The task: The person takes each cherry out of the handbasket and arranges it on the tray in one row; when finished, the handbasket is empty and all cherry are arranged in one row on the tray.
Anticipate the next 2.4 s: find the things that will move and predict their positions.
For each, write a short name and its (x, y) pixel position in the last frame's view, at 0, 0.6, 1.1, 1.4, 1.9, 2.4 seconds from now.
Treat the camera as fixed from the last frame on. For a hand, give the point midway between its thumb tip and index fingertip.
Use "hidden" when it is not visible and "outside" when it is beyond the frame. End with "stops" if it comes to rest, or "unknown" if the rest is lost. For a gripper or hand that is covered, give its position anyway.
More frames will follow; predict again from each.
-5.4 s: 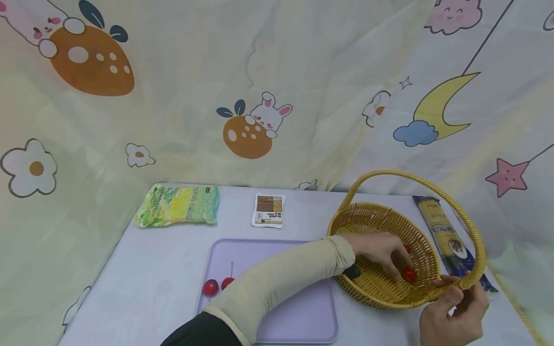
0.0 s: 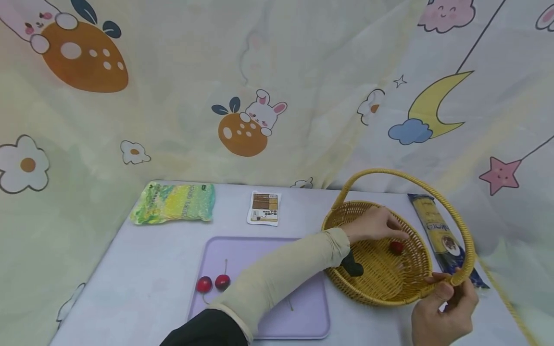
dark red cherry: (396, 247) (396, 247) (398, 248) (397, 252) (391, 247) (333, 249)
left hand: (411, 238) (410, 246) (407, 254) (405, 259) (398, 252) (343, 252)

